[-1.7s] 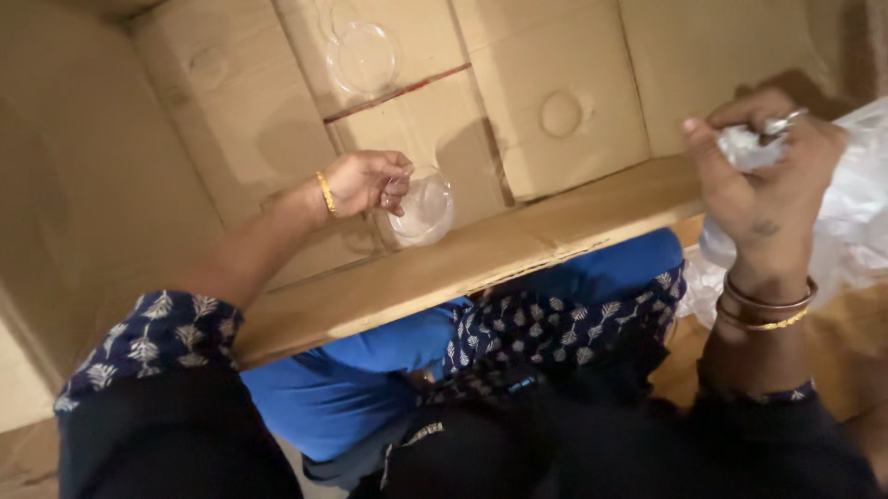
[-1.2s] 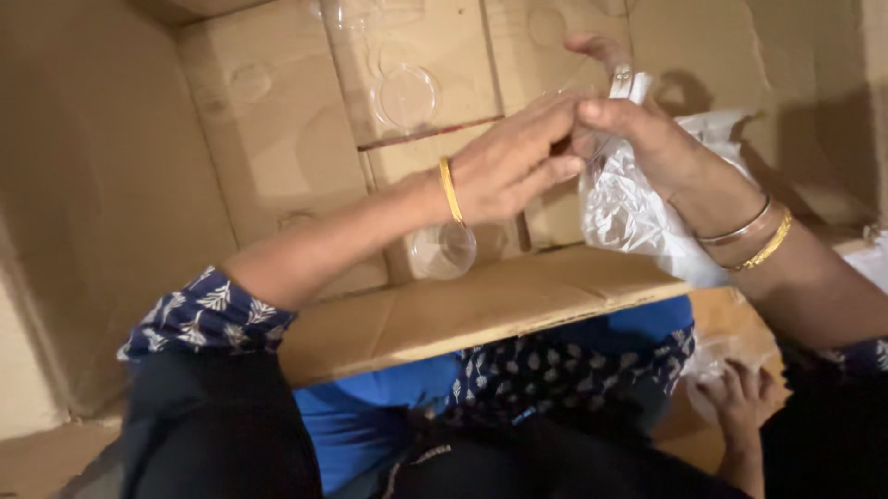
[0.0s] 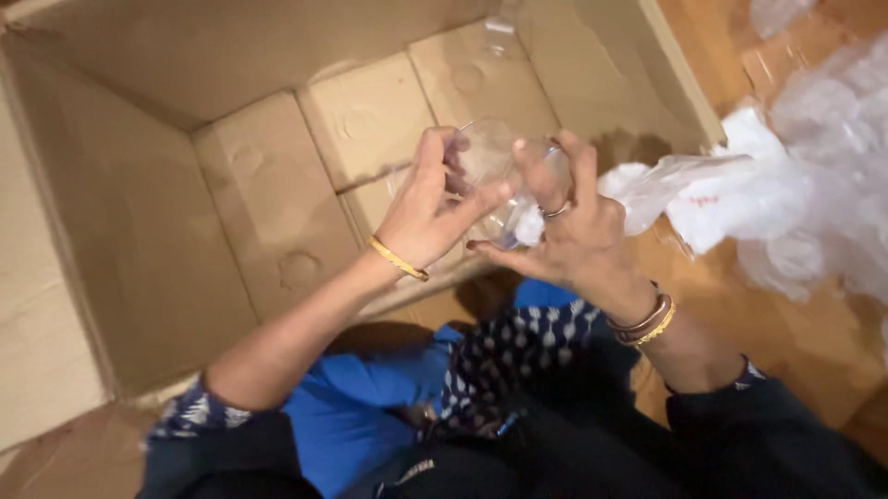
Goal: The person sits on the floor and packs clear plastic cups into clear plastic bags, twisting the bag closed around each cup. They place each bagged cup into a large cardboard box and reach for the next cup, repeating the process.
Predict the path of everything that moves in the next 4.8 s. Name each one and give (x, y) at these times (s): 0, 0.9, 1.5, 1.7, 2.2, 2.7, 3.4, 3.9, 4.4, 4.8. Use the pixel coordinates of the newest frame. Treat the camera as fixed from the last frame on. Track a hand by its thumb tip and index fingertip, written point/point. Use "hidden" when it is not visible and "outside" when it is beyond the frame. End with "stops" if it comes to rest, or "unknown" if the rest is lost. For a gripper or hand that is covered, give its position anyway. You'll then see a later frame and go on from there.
clear plastic cup: (530, 187) (628, 337) (624, 355) (592, 373) (577, 408) (584, 409) (580, 417) (581, 390) (583, 382) (583, 374)
small clear plastic insert cup: (481, 159) (455, 294) (447, 338) (469, 354) (537, 399) (541, 402) (543, 409) (550, 382) (555, 373) (557, 367)
bunch of clear plastic bags: (631, 197) (702, 384) (693, 368) (679, 362) (658, 370) (663, 374) (658, 374) (661, 361) (657, 371) (646, 429)
left hand: (511, 204)/(463, 139) (462, 322)/(463, 294) (457, 355)/(459, 310) (485, 399)/(475, 318) (546, 460)/(559, 358) (539, 466)/(557, 361) (540, 465)/(558, 355) (545, 431)/(557, 332) (547, 412)/(560, 321) (545, 402)/(553, 313)
right hand: (484, 249)/(521, 138) (605, 367)/(669, 306) (599, 390)/(643, 314) (575, 418)/(603, 335) (563, 446)/(571, 353) (571, 455)/(580, 353) (568, 466)/(573, 357) (569, 442)/(573, 348) (569, 432)/(581, 339) (566, 423)/(576, 331)

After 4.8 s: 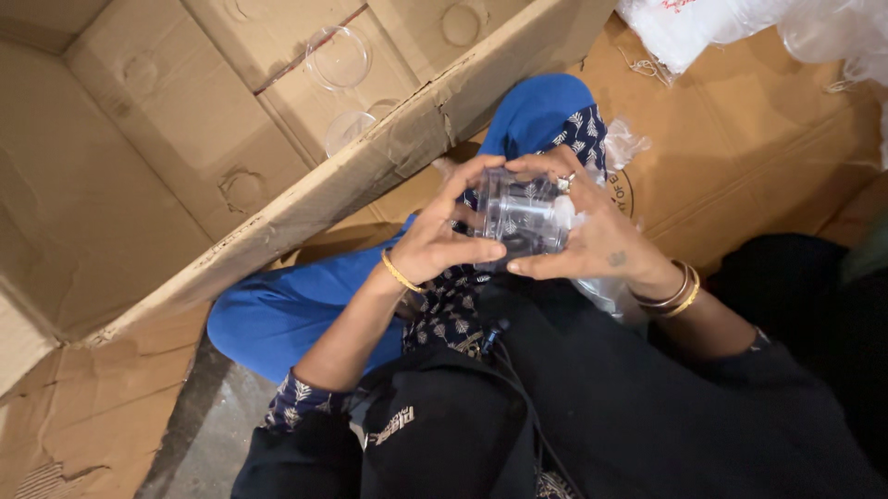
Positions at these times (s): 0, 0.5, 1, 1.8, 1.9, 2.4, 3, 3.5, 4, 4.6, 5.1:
clear plastic cup: (527, 216) (525, 181) (562, 139) (579, 130) stops
small clear plastic insert cup: (499, 215) (491, 185) (559, 134) (580, 126) stops
bunch of clear plastic bags: (597, 256) (598, 248) (653, 185) (637, 205) (638, 207) (636, 212) (632, 213) (626, 222) (636, 217) stops
left hand: (494, 255)/(493, 160) (507, 231)/(494, 130) (559, 196)/(597, 104) (600, 176)/(589, 178) (595, 175)/(590, 172) (616, 192)/(606, 182) (598, 182)/(587, 183) (598, 200)/(596, 199) (535, 158)/(543, 175) (496, 129)/(510, 152) (559, 183)/(562, 193)
right hand: (517, 271)/(511, 169) (540, 231)/(566, 145) (668, 168)/(682, 126) (654, 169)/(650, 163) (658, 172)/(664, 165) (637, 171)/(662, 162) (625, 175)/(669, 161) (651, 172)/(629, 184) (671, 165)/(638, 179) (668, 159)/(631, 172) (649, 157)/(624, 172)

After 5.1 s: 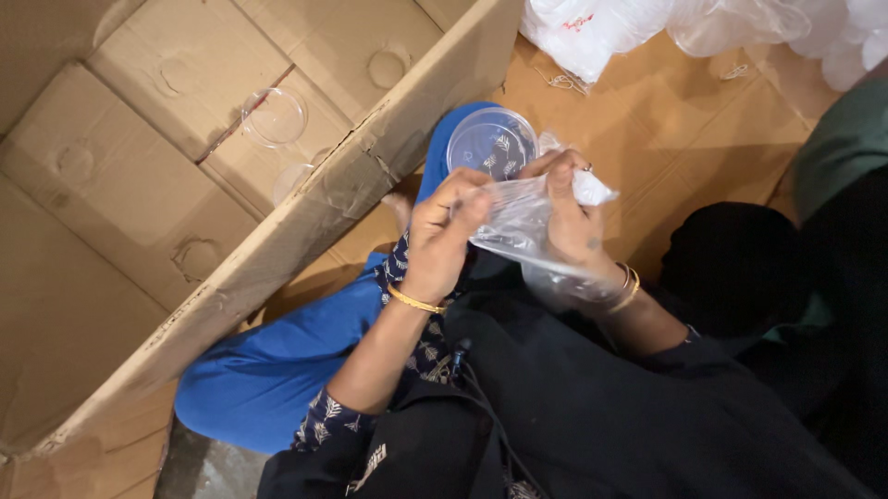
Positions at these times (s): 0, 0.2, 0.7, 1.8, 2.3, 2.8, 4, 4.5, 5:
clear plastic cup: (493, 151) (493, 151) (493, 151) (484, 187) (524, 309) (626, 54) hidden hidden hidden
small clear plastic insert cup: (493, 148) (493, 148) (493, 148) (482, 181) (524, 309) (626, 54) hidden hidden hidden
bunch of clear plastic bags: (569, 222) (571, 220) (611, 248) (577, 204) (585, 176) (752, 44) (491, 33) (495, 1) (477, 11)
single clear plastic bag: (520, 226) (515, 229) (538, 257) (496, 204) (528, 293) (646, 46) hidden hidden hidden
left hand: (487, 201)/(493, 210) (445, 196)/(464, 210) (447, 237)/(443, 237) (429, 180)/(441, 164) (503, 268)/(518, 249) (470, 231)/(477, 188) unknown
right hand: (563, 164)/(548, 181) (574, 163)/(547, 180) (586, 226)/(571, 208) (536, 168)/(522, 160) (530, 204)/(521, 202) (731, 6)/outside outside outside (443, 35)/outside

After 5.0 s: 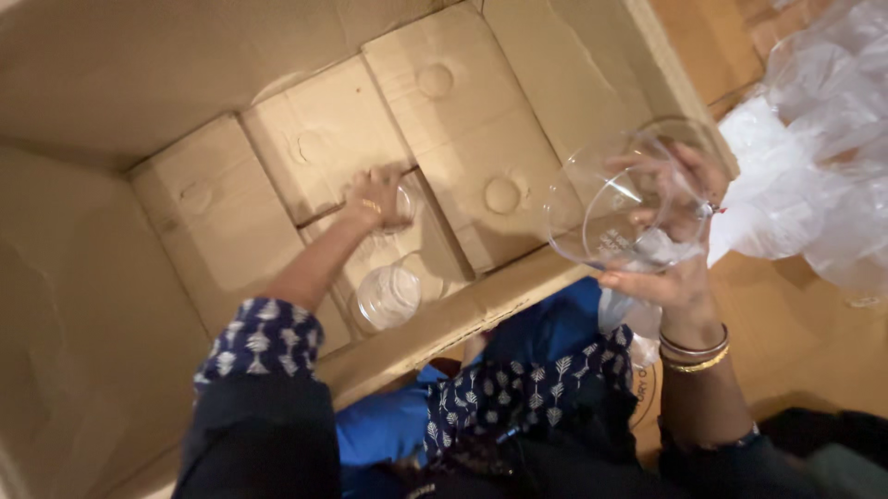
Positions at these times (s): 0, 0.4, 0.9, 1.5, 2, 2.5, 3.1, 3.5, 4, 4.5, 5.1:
clear plastic cup: (627, 204) (615, 208) (628, 443) outside outside (595, 463) (611, 477) outside outside (606, 409) (634, 445)
small clear plastic insert cup: (393, 205) (414, 134) (582, 484) outside outside outside outside outside outside (608, 406) (634, 442)
bunch of clear plastic bags: (649, 277) (642, 304) (689, 487) outside outside outside outside outside outside (731, 483) (705, 498)
left hand: (416, 218)/(401, 165) (452, 171)/(413, 120) outside/(568, 372) outside outside outside outside/(536, 474) outside/(556, 442) outside/(575, 436) (608, 434)/(641, 376) (662, 491)/(669, 452)
right hand: (601, 276)/(669, 167) (584, 269)/(670, 148) (578, 489)/(662, 356) outside/(667, 459) outside/(614, 471) outside/(614, 400) outside/(575, 463) outside/(560, 488) outside/(564, 467) (755, 466)/(797, 413) (732, 454)/(705, 418)

